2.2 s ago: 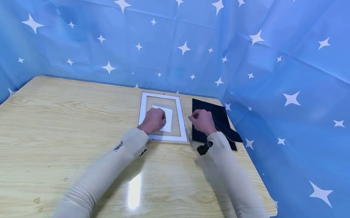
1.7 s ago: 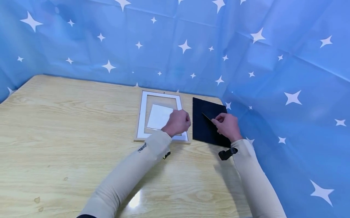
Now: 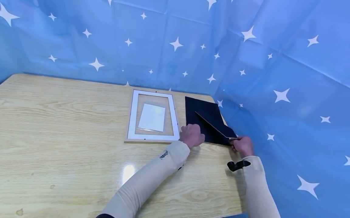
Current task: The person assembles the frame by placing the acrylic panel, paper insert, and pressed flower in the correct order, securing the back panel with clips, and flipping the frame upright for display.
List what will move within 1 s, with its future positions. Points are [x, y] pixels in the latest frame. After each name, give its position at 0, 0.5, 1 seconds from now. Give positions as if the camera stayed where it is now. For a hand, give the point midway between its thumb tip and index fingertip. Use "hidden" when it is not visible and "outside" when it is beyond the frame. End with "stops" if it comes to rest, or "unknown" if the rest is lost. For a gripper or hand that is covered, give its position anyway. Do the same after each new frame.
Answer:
left hand: [204, 137] [196, 128] [195, 122]

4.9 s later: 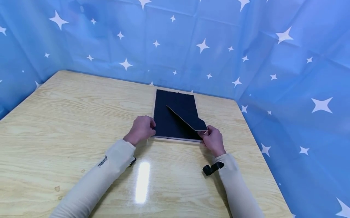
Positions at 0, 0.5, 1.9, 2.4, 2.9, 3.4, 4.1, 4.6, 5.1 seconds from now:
left hand: [158, 129] [158, 129] [158, 129] [158, 130] [158, 129] [158, 128] [155, 113] stops
right hand: [205, 134] [205, 134] [204, 137] [207, 137] [201, 137] [202, 138] [204, 141] [194, 145] [172, 139]

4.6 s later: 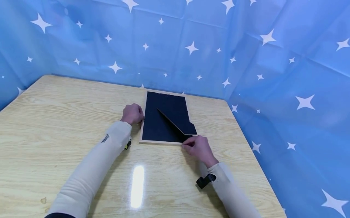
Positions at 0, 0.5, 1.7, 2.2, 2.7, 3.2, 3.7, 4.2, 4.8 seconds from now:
black back panel with stand: [167, 117] [167, 117] [167, 117] [167, 117] [167, 117] [167, 118] [168, 118] [168, 118] [174, 119]
wooden picture frame: [167, 117] [167, 117] [167, 117] [167, 117] [167, 118] [167, 118] [168, 118] [168, 119] [174, 119]
left hand: [146, 117] [146, 118] [146, 118] [146, 120] [146, 122] [146, 122] [148, 117] [148, 118] [155, 113]
right hand: [186, 146] [164, 141] [163, 140] [163, 141] [165, 141] [165, 141] [166, 141] [166, 141] [160, 133]

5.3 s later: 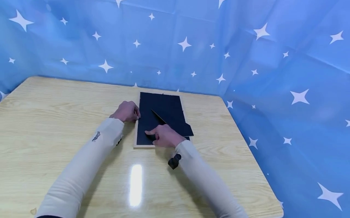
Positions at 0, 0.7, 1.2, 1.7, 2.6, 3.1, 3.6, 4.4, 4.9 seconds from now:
left hand: [142, 119] [139, 119] [137, 119] [137, 119] [140, 120] [140, 121] [139, 122] [135, 109] [137, 107]
right hand: [153, 139] [194, 116] [185, 110] [184, 111] [185, 111] [185, 113] stops

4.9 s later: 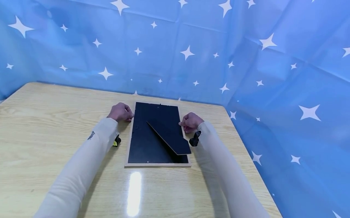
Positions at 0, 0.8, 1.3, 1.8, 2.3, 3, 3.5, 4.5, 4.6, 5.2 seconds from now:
left hand: [137, 116] [138, 116] [138, 116] [139, 116] [138, 116] [138, 123] [141, 154] [137, 156] [138, 153] [129, 132]
right hand: [186, 125] [187, 124] [186, 126] [186, 126] [185, 122] [167, 105] [165, 106] [167, 107] [167, 108] [186, 127]

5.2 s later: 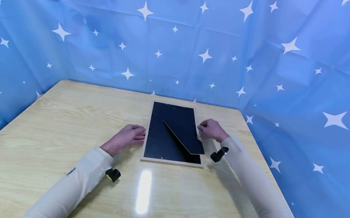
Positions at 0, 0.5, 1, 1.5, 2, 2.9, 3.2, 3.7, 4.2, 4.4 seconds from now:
black back panel with stand: [173, 132] [173, 132] [174, 132] [175, 133] [175, 133] [175, 133] [177, 132] [179, 132] [181, 130] [182, 128]
wooden picture frame: [173, 133] [173, 133] [174, 133] [175, 133] [175, 134] [175, 134] [177, 132] [179, 132] [180, 130] [182, 129]
left hand: [148, 129] [144, 124] [144, 125] [143, 126] [142, 129] [150, 137] [150, 137] [152, 140] [154, 142] [155, 134]
right hand: [202, 128] [204, 135] [204, 136] [205, 137] [208, 139] [208, 136] [209, 133] [211, 127] [211, 120] [210, 117]

